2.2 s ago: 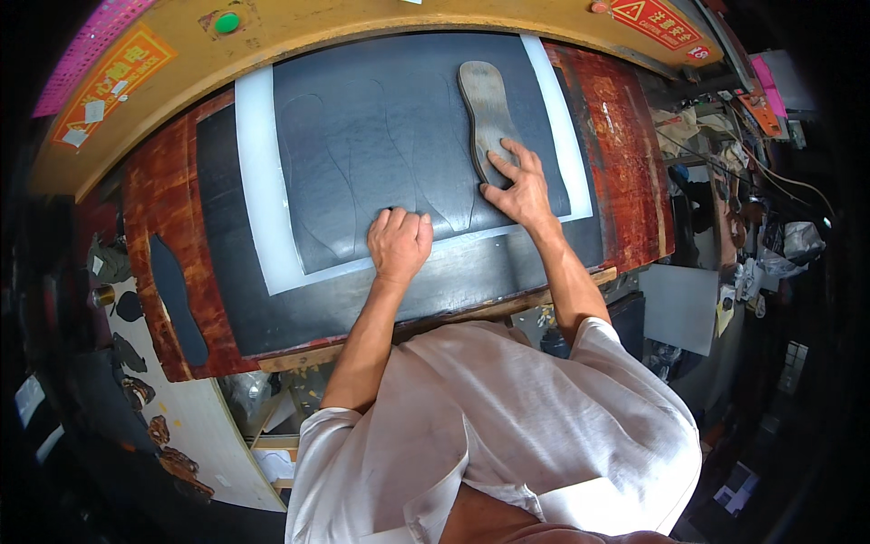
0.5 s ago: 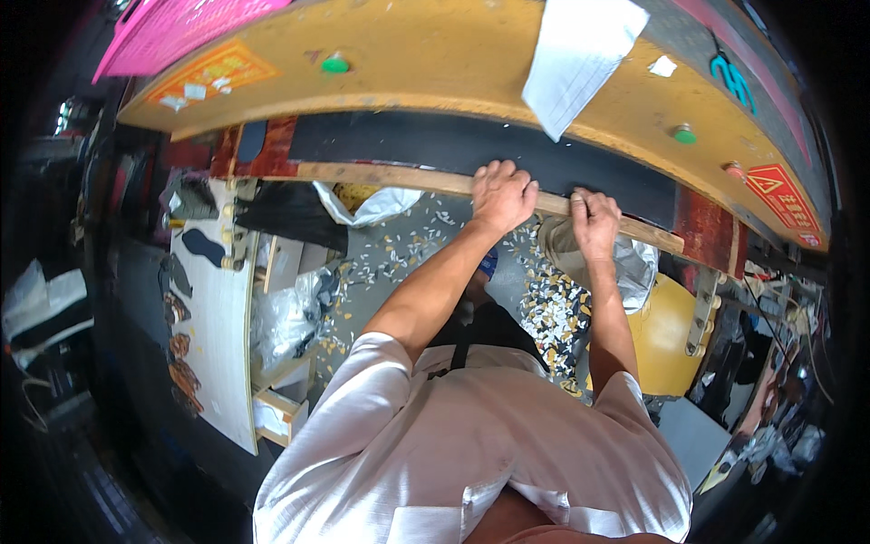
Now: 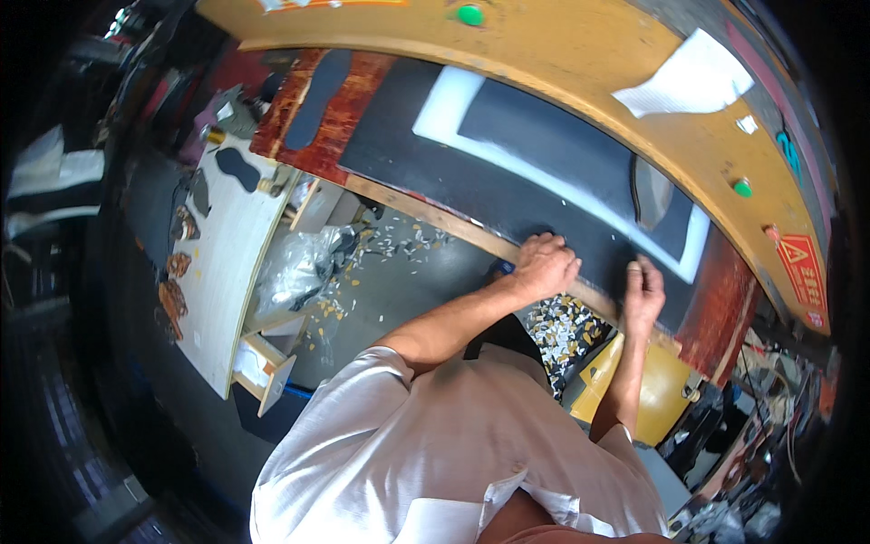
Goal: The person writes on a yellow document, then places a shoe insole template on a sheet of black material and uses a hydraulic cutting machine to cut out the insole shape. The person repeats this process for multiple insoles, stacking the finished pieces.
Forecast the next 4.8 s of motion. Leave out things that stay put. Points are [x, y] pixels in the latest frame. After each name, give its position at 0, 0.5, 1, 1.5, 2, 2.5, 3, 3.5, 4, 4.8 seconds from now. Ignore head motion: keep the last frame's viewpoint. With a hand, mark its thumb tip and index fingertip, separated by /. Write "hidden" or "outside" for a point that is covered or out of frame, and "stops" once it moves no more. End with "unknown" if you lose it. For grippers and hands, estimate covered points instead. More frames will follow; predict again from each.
metal insole-shaped cutting die: [652, 184] [632, 237] [625, 259] [631, 251] [632, 249] [630, 243] [629, 249] [631, 257] [624, 264] [620, 268]
red wooden sliding tray with black mat: [530, 170] [463, 243] stops
left hand: [577, 260]/[565, 261] [550, 296]/[538, 294] [539, 324]/[529, 321] [498, 355]/[501, 354] outside outside outside outside [478, 377]/[467, 378] [438, 338]/[420, 342]
right hand: [635, 263]/[639, 255] [592, 276]/[625, 252] [586, 298]/[618, 276] [594, 281]/[625, 258] [590, 279]/[619, 262] [584, 272]/[616, 248] [592, 281]/[623, 257] [596, 290]/[628, 268] [583, 304]/[614, 281] [574, 305]/[606, 282]

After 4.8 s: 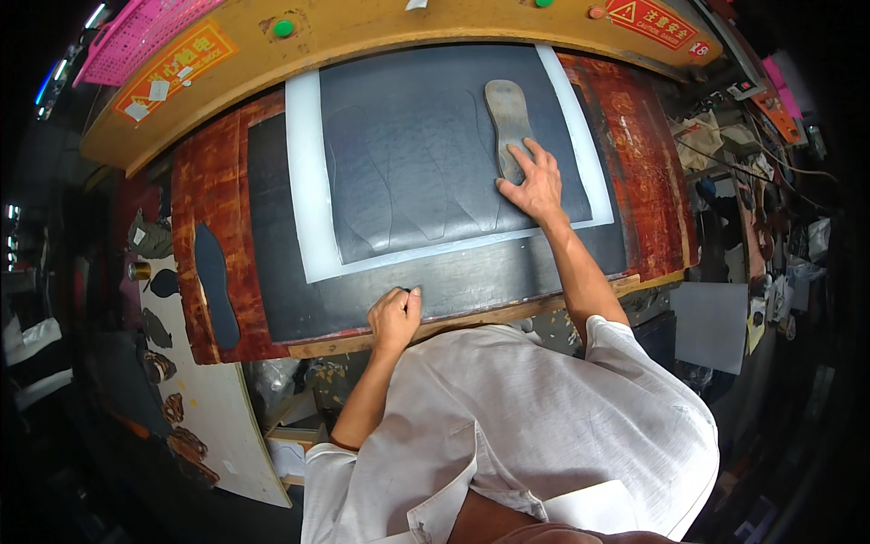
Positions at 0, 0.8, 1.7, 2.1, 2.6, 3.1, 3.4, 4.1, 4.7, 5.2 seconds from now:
metal insole-shaped cutting die: [513, 131] [504, 127] [612, 189] [596, 188] [557, 141] [538, 147] [523, 152] [539, 150] stops
red wooden sliding tray with black mat: [428, 184] [428, 184] [428, 184] [428, 184] [428, 184] [428, 184] [428, 184] [428, 184] [428, 184] [469, 154]
left hand: [416, 292]/[405, 309] outside/[406, 535] [536, 239]/[533, 241] [569, 203]/[547, 166] [573, 194]/[535, 178] [561, 226]/[530, 189] [556, 227]/[518, 194] [566, 224]/[532, 194] [523, 225]/[512, 196] [523, 258]/[513, 263]
right hand: [502, 183]/[511, 148] [497, 184]/[505, 150] [647, 207]/[618, 181] [654, 196]/[607, 172] [581, 115]/[555, 140] [522, 87]/[512, 77] [508, 89]/[498, 79] [523, 85]/[513, 81] [563, 91]/[559, 85] [651, 209]/[645, 204]

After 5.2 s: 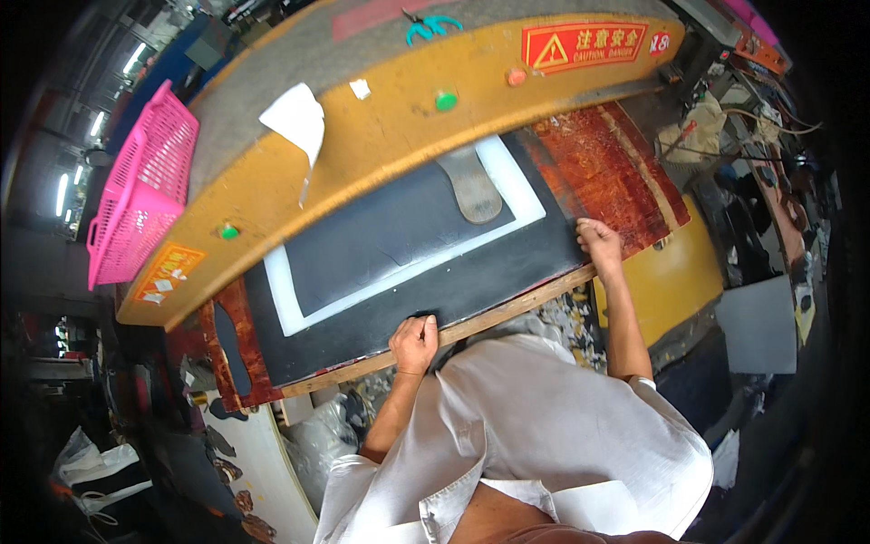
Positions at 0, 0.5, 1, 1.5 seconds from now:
red wooden sliding tray with black mat: [415, 231] [434, 234] [436, 232] [434, 265]
left hand: [431, 318]/[428, 324] [434, 285]/[429, 300] [433, 278]/[427, 295] [465, 345]/[460, 355]
right hand: [582, 224]/[577, 221] [527, 189]/[520, 195] [517, 251]/[527, 252] [547, 274]/[548, 264]

